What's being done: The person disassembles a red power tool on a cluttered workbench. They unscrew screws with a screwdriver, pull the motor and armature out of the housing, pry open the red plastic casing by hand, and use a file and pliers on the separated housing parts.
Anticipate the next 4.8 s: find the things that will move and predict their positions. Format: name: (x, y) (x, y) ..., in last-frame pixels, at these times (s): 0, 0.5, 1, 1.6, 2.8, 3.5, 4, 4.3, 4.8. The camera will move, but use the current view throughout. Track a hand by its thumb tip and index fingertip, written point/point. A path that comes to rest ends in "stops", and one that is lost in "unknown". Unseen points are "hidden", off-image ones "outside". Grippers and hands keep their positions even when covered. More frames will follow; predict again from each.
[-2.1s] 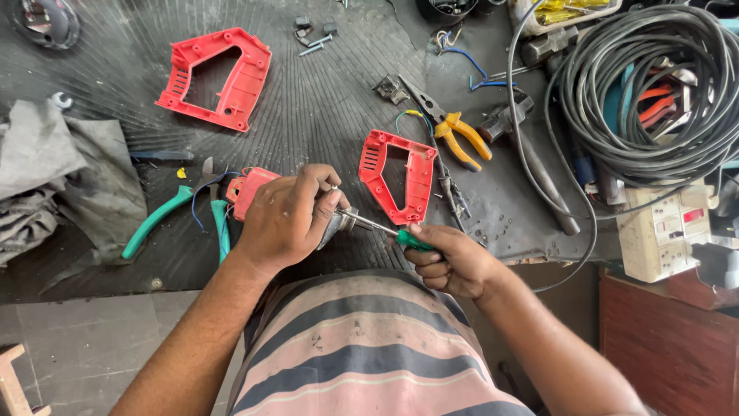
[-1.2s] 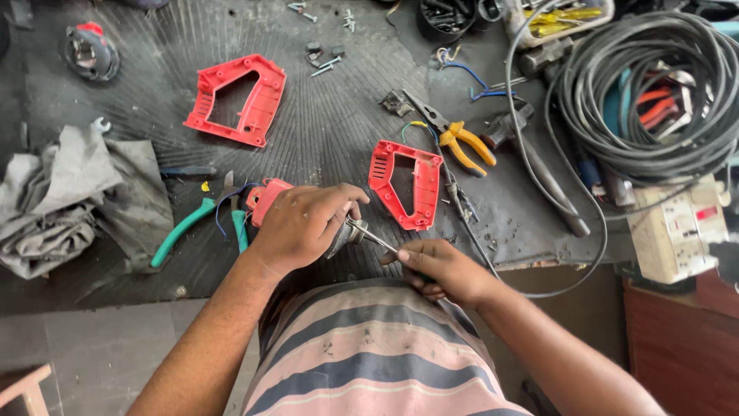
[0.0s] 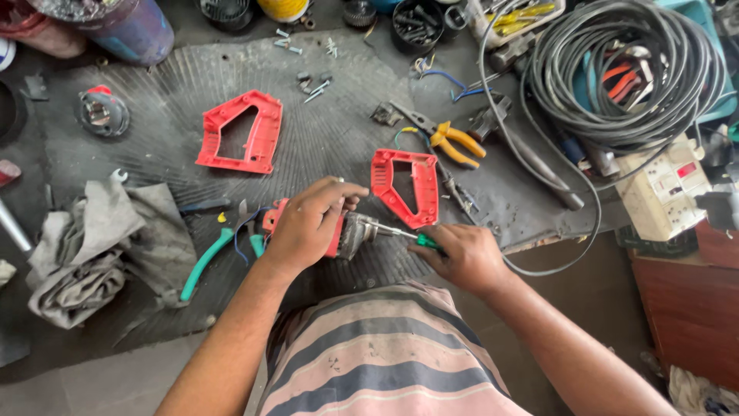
long silver screw: (341, 181) (347, 181) (319, 102) stops
left hand: (343, 199)/(361, 188) (352, 183)/(357, 163) (337, 110)/(335, 92) (390, 238)/(381, 234) (381, 230)/(386, 224) (389, 232)/(385, 226) (390, 232)/(386, 223) (389, 232)/(387, 221) (382, 229)/(380, 228)
right hand: (413, 248)/(422, 238) (411, 247)/(424, 237) (430, 223)/(427, 236) (418, 249)/(422, 240) (435, 246)/(441, 232) (438, 244)/(439, 247) (435, 240)/(445, 239) (436, 232)/(438, 244) (436, 227)/(431, 256)

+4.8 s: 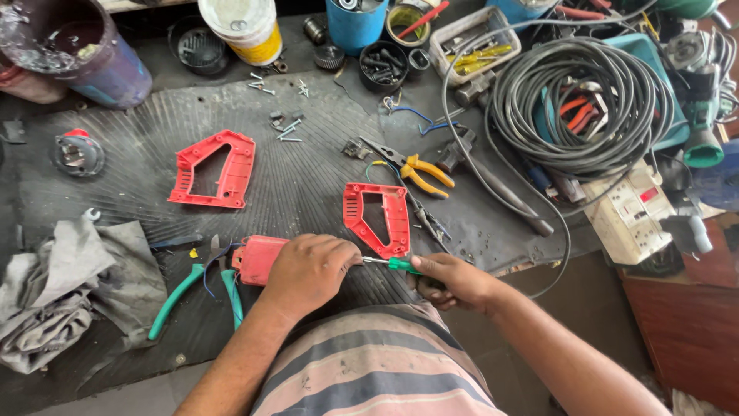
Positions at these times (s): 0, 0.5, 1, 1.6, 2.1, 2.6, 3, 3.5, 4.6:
green-handled screwdriver: (393, 263) (392, 263) (395, 260) (396, 255) (393, 261) (447, 216) (442, 202) stops
red motor housing: (267, 260) (263, 262) (256, 263) (257, 263) (247, 264) (255, 259) (255, 259) (255, 259) (292, 284)
metal gear case: hidden hidden (352, 260) (354, 257) (335, 256) (330, 264) (330, 264) (331, 257) (389, 281)
long silver screw: hidden hidden hidden hidden (341, 252) (312, 184) (287, 127) stops
left hand: (352, 261)/(350, 260) (360, 263)/(351, 255) (363, 262)/(351, 257) (368, 261)/(353, 254) (347, 267)/(346, 241) (357, 220)/(343, 211) (298, 119)/(290, 111) (325, 280)/(320, 204) (323, 310)/(320, 249)
right hand: (409, 257)/(406, 286) (406, 260)/(407, 277) (401, 275)/(412, 254) (398, 267)/(400, 241) (380, 267)/(391, 259) (430, 219)/(445, 216) (433, 205)/(434, 193) (331, 305)/(334, 226) (387, 316)/(391, 243)

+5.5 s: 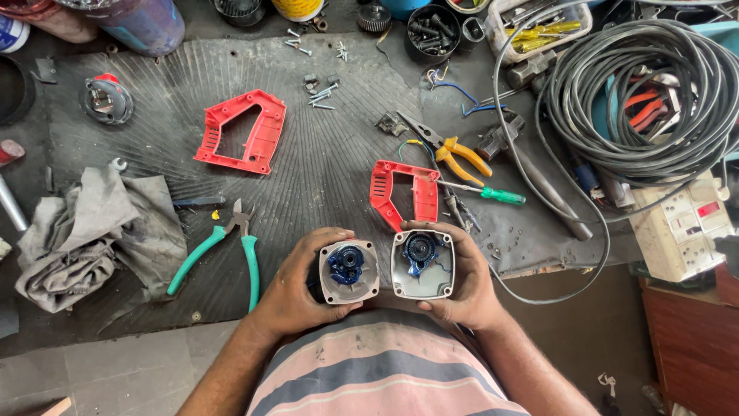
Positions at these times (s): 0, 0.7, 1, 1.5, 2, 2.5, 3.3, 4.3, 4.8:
green-handled screwdriver: (485, 192) (485, 192) (485, 192) (485, 192) (485, 192) (485, 192) (485, 194) (269, 271) (254, 269)
red motor housing: (329, 277) (344, 271) (335, 251) (337, 221) (325, 219) (325, 219) (325, 219) (324, 211) (307, 232)
metal gear case: (423, 265) (410, 249) (404, 244) (418, 240) (390, 244) (243, 104) (181, 97) stops
motor armature with metal end plate: (349, 272) (324, 250) (316, 215) (325, 183) (316, 181) (316, 181) (316, 181) (310, 184) (288, 211)
left hand: (358, 308)/(343, 236) (340, 288)/(322, 227) (334, 237)/(318, 208) (352, 221)/(302, 178) (365, 269)/(328, 205) (286, 124)/(223, 81) (198, 144)/(160, 117) (282, 282)/(272, 242) (267, 278)/(270, 235)
right hand: (422, 308)/(427, 225) (414, 288)/(416, 217) (405, 286)/(408, 214) (416, 280)/(427, 211) (379, 274)/(409, 212) (342, 245)/(383, 192) (482, 201)/(484, 186) (309, 239)/(344, 188) (308, 254)/(320, 201)

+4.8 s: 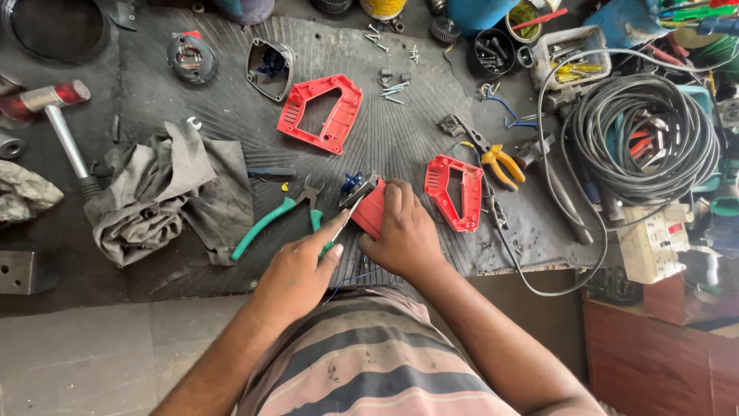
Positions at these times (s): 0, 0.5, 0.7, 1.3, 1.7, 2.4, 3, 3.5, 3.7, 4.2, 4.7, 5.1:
green-handled screwdriver: (330, 240) (352, 243) (351, 248) (321, 234) (338, 255) (269, 169) stops
red motor housing: (373, 213) (374, 210) (372, 211) (374, 212) (383, 227) (410, 252) (480, 287) (495, 305) (478, 263) (429, 240) stops
motor armature with metal end plate: (358, 191) (359, 188) (361, 188) (362, 188) (365, 203) (382, 237) (447, 293) (453, 317) (424, 290) (439, 284) (427, 282) (423, 281)
left hand: (340, 250)/(345, 210) (361, 250)/(352, 207) (362, 246)/(350, 206) (339, 238)/(345, 201) (348, 263)/(350, 223) (395, 283)/(327, 194) (448, 332)/(468, 229) (395, 332)/(417, 274) (392, 340)/(386, 250) (426, 337)/(392, 254) stops
right hand: (366, 233)/(388, 185) (357, 225)/(388, 186) (358, 224)/(388, 188) (358, 241)/(397, 192) (368, 249)/(404, 203) (390, 273)/(423, 224) (446, 321)/(459, 249) (481, 335)/(490, 262) (472, 304)/(478, 228) (482, 279)/(454, 238) (461, 281)/(465, 263) (458, 281)/(459, 259)

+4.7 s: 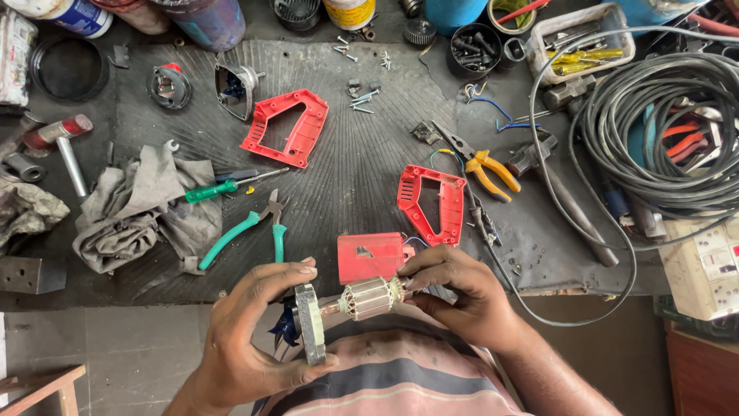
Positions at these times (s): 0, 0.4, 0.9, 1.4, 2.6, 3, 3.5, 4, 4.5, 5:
left hand: (336, 363)/(304, 274) (335, 361)/(308, 270) (332, 350)/(307, 260) (328, 346)/(304, 254) (329, 349)/(305, 259) (333, 351)/(310, 262) (344, 350)/(317, 267) (315, 346)/(305, 262) stops
right hand: (411, 304)/(408, 285) (410, 304)/(407, 280) (413, 293)/(411, 267) (420, 292)/(418, 265) (416, 299)/(414, 269) (415, 305)/(412, 270) (409, 306)/(406, 272) (415, 314)/(412, 284) (415, 311)/(414, 279) (415, 308)/(413, 277)

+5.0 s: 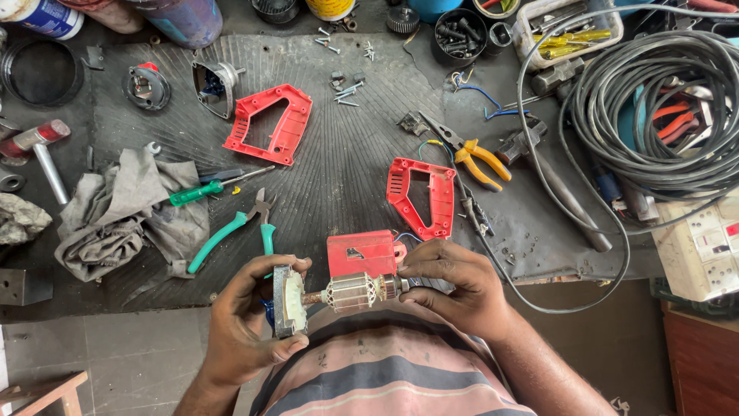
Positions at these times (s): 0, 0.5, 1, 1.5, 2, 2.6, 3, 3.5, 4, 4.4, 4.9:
green-handled screwdriver: (218, 185) (218, 185) (218, 185) (218, 185) (218, 185) (218, 185) (218, 185) (218, 185) (218, 185) (221, 189) (232, 284)
red motor housing: (361, 254) (361, 254) (361, 254) (361, 254) (361, 254) (363, 257) (377, 264) (354, 282) (364, 243) (356, 262) (341, 267)
motor armature with metal end plate: (333, 295) (327, 263) (266, 82) (283, 39) stops
left hand: (304, 343)/(289, 260) (303, 306)/(282, 236) (276, 111)/(228, 52) (281, 69)/outside (267, 74)/outside (360, 296)/(353, 217) (367, 294)/(374, 233) (339, 337)/(308, 273) (222, 251)/(208, 216) (195, 215)/(189, 195) (204, 288)/(170, 281)
right hand: (406, 302)/(403, 271) (413, 264)/(412, 252) (426, 259)/(425, 254) (437, 262)/(438, 257) (431, 256)/(431, 246) (435, 254)/(448, 255) (395, 296)/(404, 237) (347, 306)/(366, 246) (352, 279)/(388, 210) (346, 290)/(385, 226) (330, 295)/(362, 229)

